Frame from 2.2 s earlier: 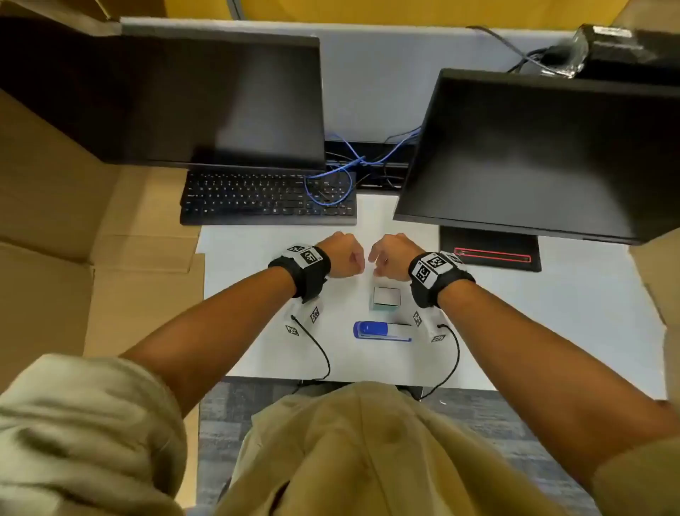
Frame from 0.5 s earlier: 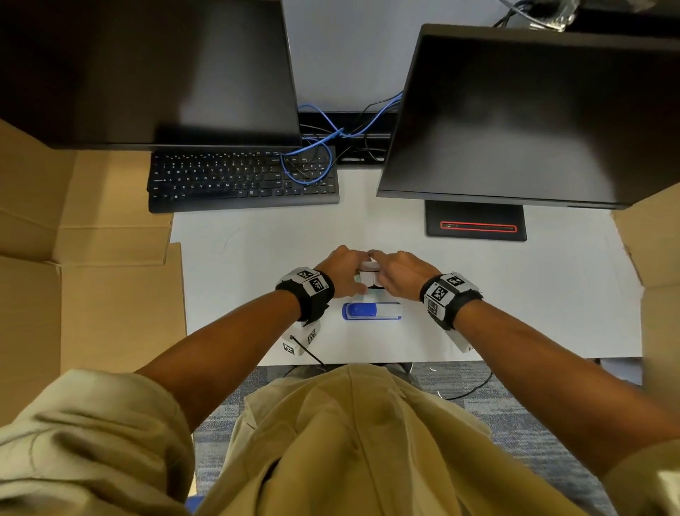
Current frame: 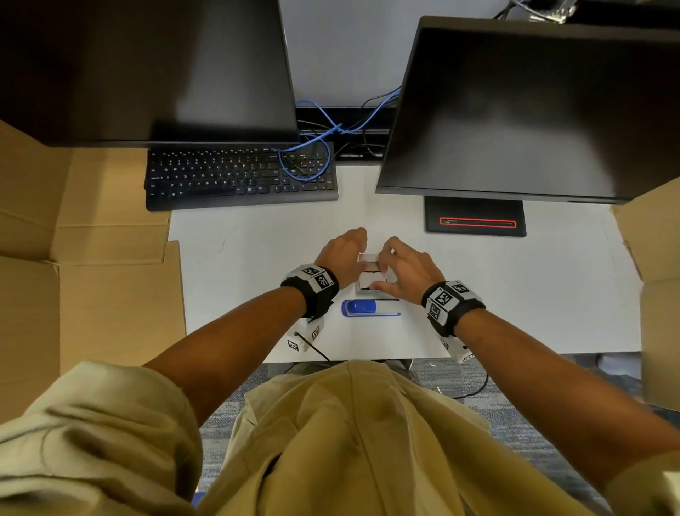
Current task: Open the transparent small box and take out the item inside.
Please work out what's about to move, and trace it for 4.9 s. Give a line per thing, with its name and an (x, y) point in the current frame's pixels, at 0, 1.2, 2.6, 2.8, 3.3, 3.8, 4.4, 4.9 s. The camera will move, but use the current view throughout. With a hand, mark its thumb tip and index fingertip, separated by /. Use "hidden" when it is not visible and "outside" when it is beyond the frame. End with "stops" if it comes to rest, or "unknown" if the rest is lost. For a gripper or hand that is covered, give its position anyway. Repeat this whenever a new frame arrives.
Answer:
left hand: (363, 260)/(361, 254) (359, 281)/(373, 274) (365, 288)/(359, 273) (362, 288)/(359, 270) (367, 286)/(360, 276) (370, 279)/(365, 249) (369, 289)/(361, 273) (362, 285)/(360, 273)
right hand: (372, 285)/(383, 270) (395, 276)/(377, 273) (371, 277)/(370, 277) (375, 275)/(375, 276) (402, 271)/(394, 267) (371, 273)/(383, 254) (376, 288)/(380, 270) (375, 286)/(377, 275)

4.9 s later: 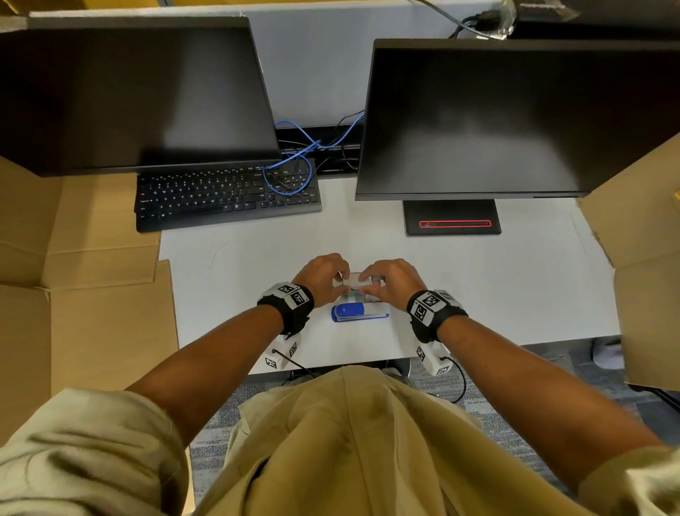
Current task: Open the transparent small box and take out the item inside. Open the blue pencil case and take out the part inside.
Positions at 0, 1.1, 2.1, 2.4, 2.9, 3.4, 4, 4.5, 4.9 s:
small white and teal staple box: (357, 286) (317, 247) (311, 245) stops
blue and white stapler: (360, 312) (358, 301) (364, 283) (374, 277) (352, 280) stops
left hand: (349, 289)/(346, 277) (307, 251)/(307, 254) (362, 290)/(370, 280) (369, 271)/(371, 265) (312, 286)/(312, 280) (316, 294)/(315, 280) (324, 287)/(332, 282) stops
right hand: (361, 288)/(362, 277) (364, 302)/(356, 291) (363, 311)/(373, 278) (380, 287)/(384, 281) (387, 278)/(386, 276) (387, 280)/(388, 279) (379, 276)/(365, 275) (378, 276)/(365, 276) (376, 277)/(372, 276)

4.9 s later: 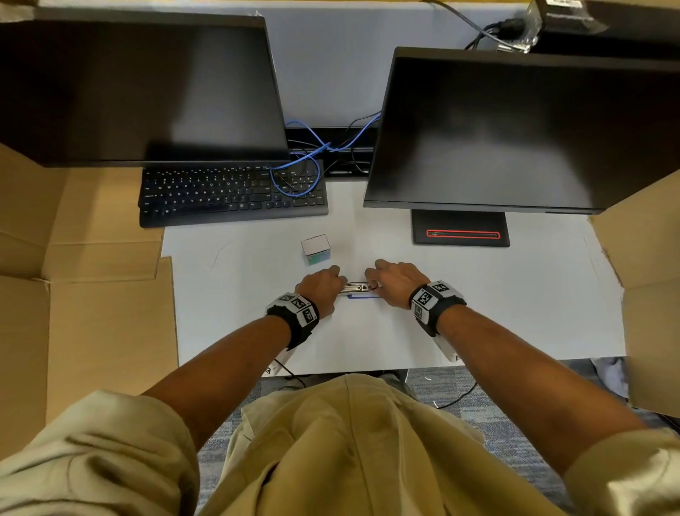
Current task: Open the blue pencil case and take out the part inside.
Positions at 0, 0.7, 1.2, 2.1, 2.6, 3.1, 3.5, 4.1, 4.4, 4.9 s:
left hand: (330, 297)/(339, 287) (373, 302)/(365, 283) (375, 310)/(364, 305) (353, 291)/(352, 294) (353, 295)/(351, 297) (354, 293)/(352, 295) (349, 288)/(353, 290) (337, 288)/(329, 273) (331, 297)/(319, 283) (349, 285)/(344, 274)
right hand: (380, 285)/(377, 284) (361, 289)/(364, 278) (360, 298)/(370, 283) (389, 281)/(381, 273) (379, 285)/(376, 284) (375, 292)/(377, 281) (360, 296)/(361, 281) (378, 278)/(372, 267) (394, 276)/(401, 277) (398, 285)/(401, 278)

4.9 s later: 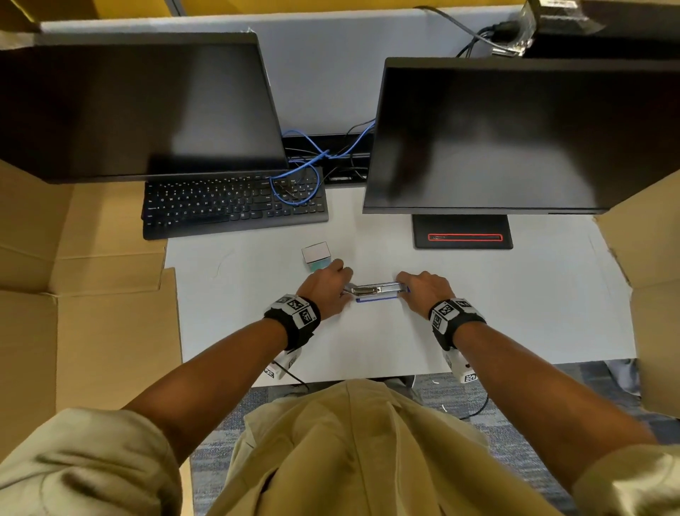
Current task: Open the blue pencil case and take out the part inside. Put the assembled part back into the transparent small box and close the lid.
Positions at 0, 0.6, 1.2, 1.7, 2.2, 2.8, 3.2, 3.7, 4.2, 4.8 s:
small white and teal staple box: (317, 256) (317, 256) (321, 258) (325, 259) (335, 258) (334, 261) (330, 263) (329, 263) (331, 261) (340, 262)
blue and white stapler: (372, 291) (389, 296) (380, 262) (378, 249) stops
left hand: (350, 293)/(345, 282) (375, 294)/(389, 281) (334, 258)/(335, 236) (323, 260)/(313, 259) (320, 267)/(323, 260) (320, 255)/(318, 262) (318, 251)/(318, 264) (320, 254)/(320, 267) (323, 250)/(325, 259) (336, 262)/(336, 251)
right hand: (400, 290)/(402, 283) (377, 308)/(396, 299) (374, 265)/(393, 273) (362, 258)/(380, 255) (343, 267)/(343, 257) (354, 263)/(349, 239) (336, 258)/(337, 259) (330, 264)/(331, 261) (332, 263)/(333, 263) (349, 266)/(350, 254)

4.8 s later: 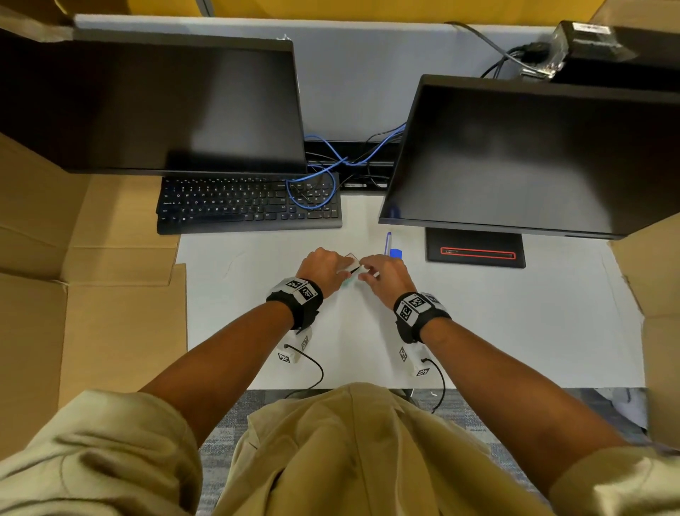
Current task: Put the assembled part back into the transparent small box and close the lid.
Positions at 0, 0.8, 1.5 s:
small white and teal staple box: (352, 270) (356, 260) (367, 251)
left hand: (349, 270)/(349, 259) (343, 263)/(351, 264) (360, 254)/(366, 250)
right hand: (361, 274)/(362, 262) (394, 271)/(395, 255) (393, 268)/(397, 254)

